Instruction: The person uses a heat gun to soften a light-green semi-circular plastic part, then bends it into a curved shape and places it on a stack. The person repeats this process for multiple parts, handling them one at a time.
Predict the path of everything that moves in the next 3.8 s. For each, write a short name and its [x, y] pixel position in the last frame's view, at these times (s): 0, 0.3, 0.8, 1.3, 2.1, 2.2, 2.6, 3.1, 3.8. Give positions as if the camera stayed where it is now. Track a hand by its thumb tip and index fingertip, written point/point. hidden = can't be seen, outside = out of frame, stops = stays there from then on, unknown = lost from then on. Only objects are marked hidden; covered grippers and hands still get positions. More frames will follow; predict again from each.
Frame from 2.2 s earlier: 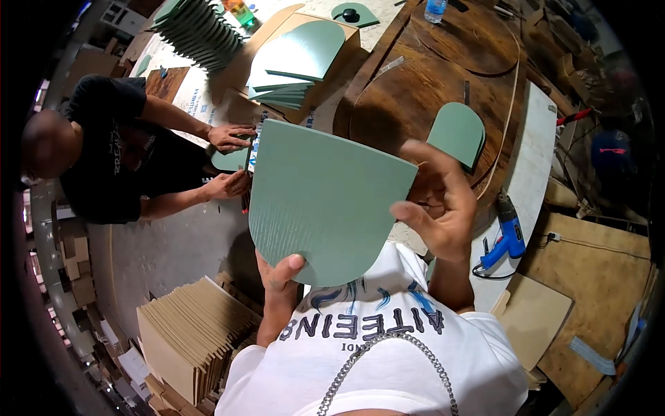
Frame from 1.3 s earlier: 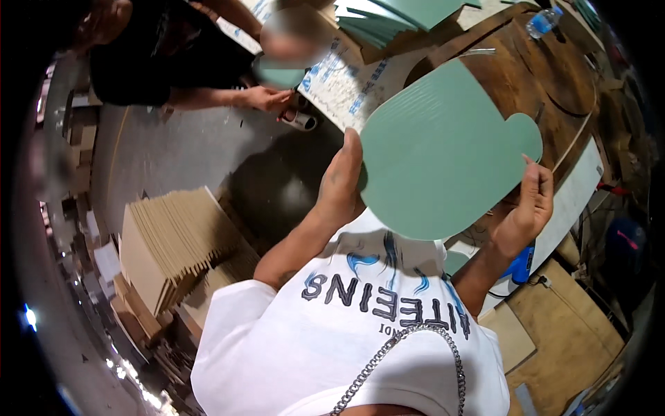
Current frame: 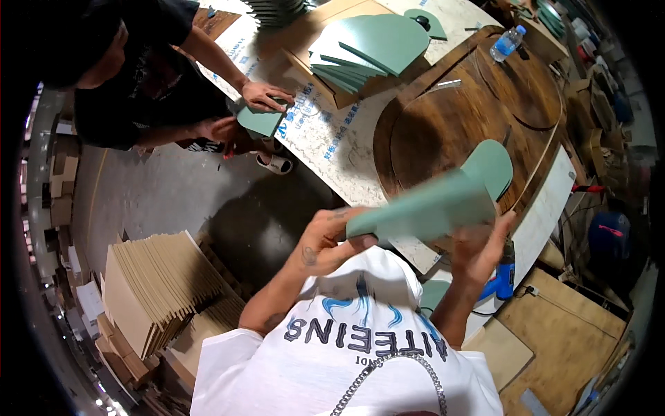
light-green arch-shaped panel: [426, 208] [413, 205] [425, 171] [416, 164] [370, 123] [360, 116] [336, 104] [333, 107] [371, 38]
left hand: [371, 243]/[387, 220] [365, 183]/[379, 155] [338, 165]/[375, 159] [331, 163]/[364, 144] [294, 128]/[318, 105] [277, 123]/[310, 100] [275, 130]/[276, 97] [258, 118]/[301, 115] [279, 119]/[302, 125]
right hand: [512, 214]/[480, 195] [495, 204]/[468, 170] [507, 218]/[486, 174] [515, 220]/[480, 174] [486, 172]/[440, 137] [481, 164]/[433, 130] [453, 162]/[418, 123] [408, 152]/[416, 115] [427, 63]/[437, 62]

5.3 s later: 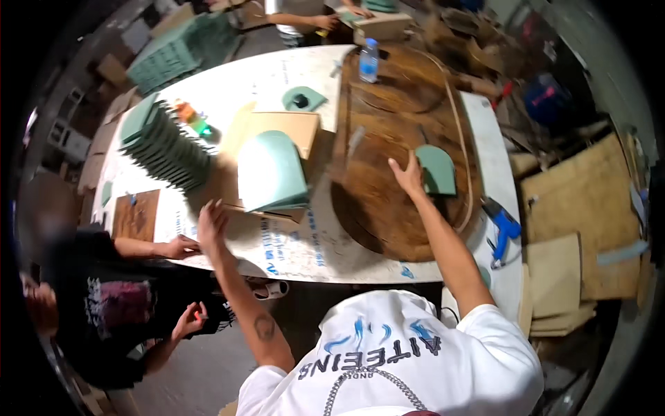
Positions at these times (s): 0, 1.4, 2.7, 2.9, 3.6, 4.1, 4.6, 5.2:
light-green arch-shaped panel: [435, 171] [454, 164] [431, 208] [433, 211] [447, 241] [464, 255] [467, 258] [453, 252]
left hand: [214, 203]/[222, 194] [403, 219]/[409, 203] [384, 230]/[390, 210] [394, 229]/[382, 199] [448, 182]/[431, 195] [476, 220]/[465, 197] [482, 241]/[466, 213] [448, 199]/[444, 196]
right hand: [396, 157]/[416, 147] [500, 171]/[444, 159] [427, 259]/[431, 211] [433, 252]/[441, 203] [492, 236]/[458, 210] [492, 245]/[457, 223] [488, 252]/[455, 229] [496, 239]/[465, 222]

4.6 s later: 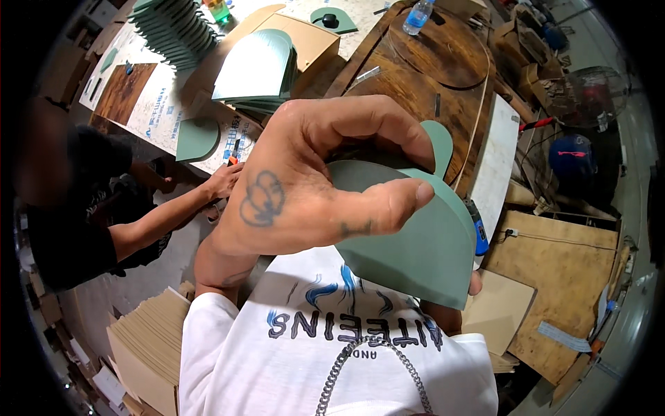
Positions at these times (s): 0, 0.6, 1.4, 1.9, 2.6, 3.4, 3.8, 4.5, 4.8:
light-green arch-shaped panel: [405, 231] [395, 219] [394, 219] [391, 222] [395, 221] [453, 169] [393, 150] [330, 107] [269, 135]
blue and black heat gun: [479, 230] [479, 230] [479, 230] [479, 230] [479, 230] [479, 230] [479, 230] [476, 231] [500, 232]
left hand: [422, 207]/[417, 160] [406, 143]/[403, 138] [393, 143]/[399, 135] [380, 146]/[404, 139] [389, 145]/[407, 141] [353, 98]/[362, 96] [349, 133]/[363, 130] [273, 102]/[281, 90] [222, 132]/[228, 119]
right hand: [438, 241]/[413, 198] [455, 232]/[428, 198] [450, 234]/[422, 199] [399, 256]/[402, 222] [416, 250]/[412, 207] [501, 222]/[452, 176] [448, 195]/[436, 179] [467, 237]/[472, 247] [493, 244]/[498, 254]

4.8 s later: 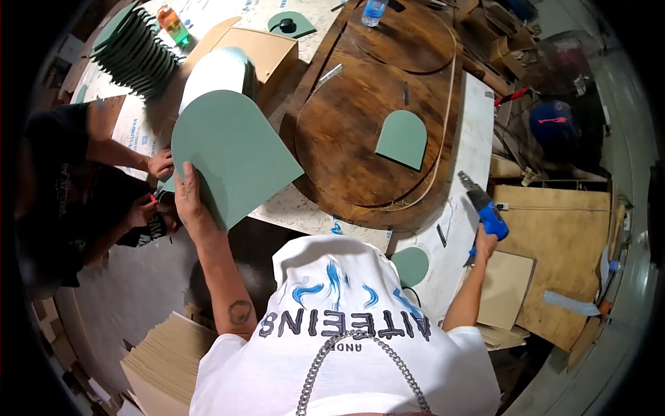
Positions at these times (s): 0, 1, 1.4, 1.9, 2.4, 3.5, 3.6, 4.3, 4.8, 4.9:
light-green arch-shaped panel: [233, 156] [304, 146] [319, 147] [306, 136] [311, 142] [320, 146] [320, 146] [309, 138] stops
left hand: [188, 163]/[192, 147] [232, 146]/[261, 131] [248, 147]/[272, 136] [228, 166]/[249, 147] [233, 170]/[251, 148] [242, 160]/[269, 137] [243, 159]/[269, 135] [234, 171]/[244, 131] stops

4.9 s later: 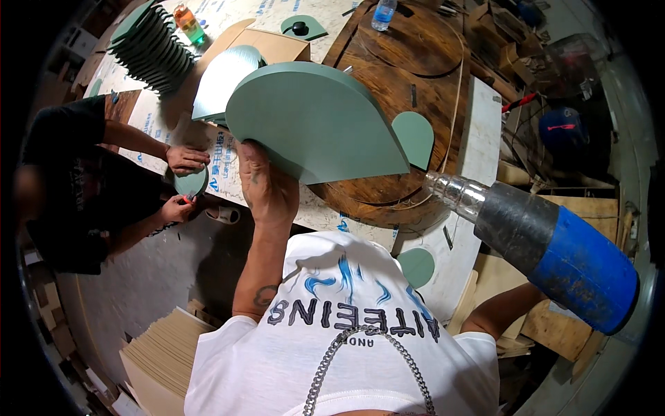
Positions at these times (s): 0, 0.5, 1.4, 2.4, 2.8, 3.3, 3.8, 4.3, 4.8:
light-green arch-shaped panel: [315, 126] [316, 123] [320, 114] [336, 137] [335, 144] [337, 152] [335, 147] [360, 156] [372, 168]
blue and black heat gun: hidden hidden [556, 184] [472, 212] stops
left hand: [245, 154]/[251, 120] [250, 147]/[256, 116] [262, 127]/[277, 111] [268, 131]/[283, 113] [257, 140]/[280, 123] [258, 154]/[279, 129] [253, 153]/[274, 128] [296, 144]/[321, 135] [325, 154]/[345, 153]

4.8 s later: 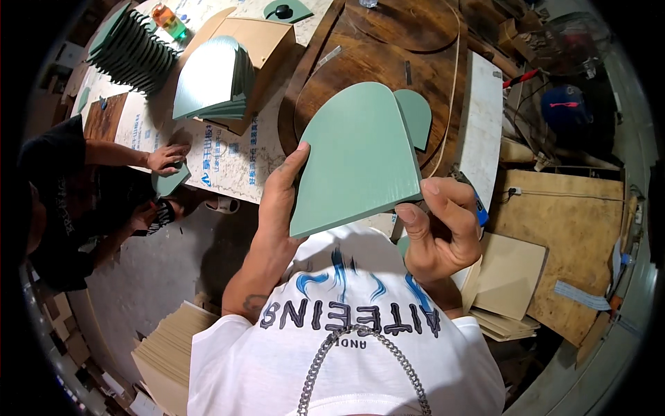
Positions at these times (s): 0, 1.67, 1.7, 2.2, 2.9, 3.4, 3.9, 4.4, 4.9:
light-green arch-shaped panel: [356, 159] [327, 133] [327, 136] [275, 164] [300, 182] [304, 178] [304, 178] [306, 178] [288, 159]
left hand: [306, 145]/[329, 142] [251, 142]/[277, 123] [246, 146]/[272, 126] [195, 202]/[184, 176] [222, 177]/[227, 154] [231, 186]/[236, 152] [234, 191]/[225, 160] [243, 188]/[221, 158] [195, 184]/[205, 147]
right hand: [396, 209]/[428, 187] [411, 211]/[413, 165] [420, 202]/[415, 158] [404, 191]/[392, 156] [396, 221]/[405, 198] [394, 223]/[406, 192] [395, 221]/[417, 204] [408, 222]/[435, 210] [446, 208]/[447, 201]

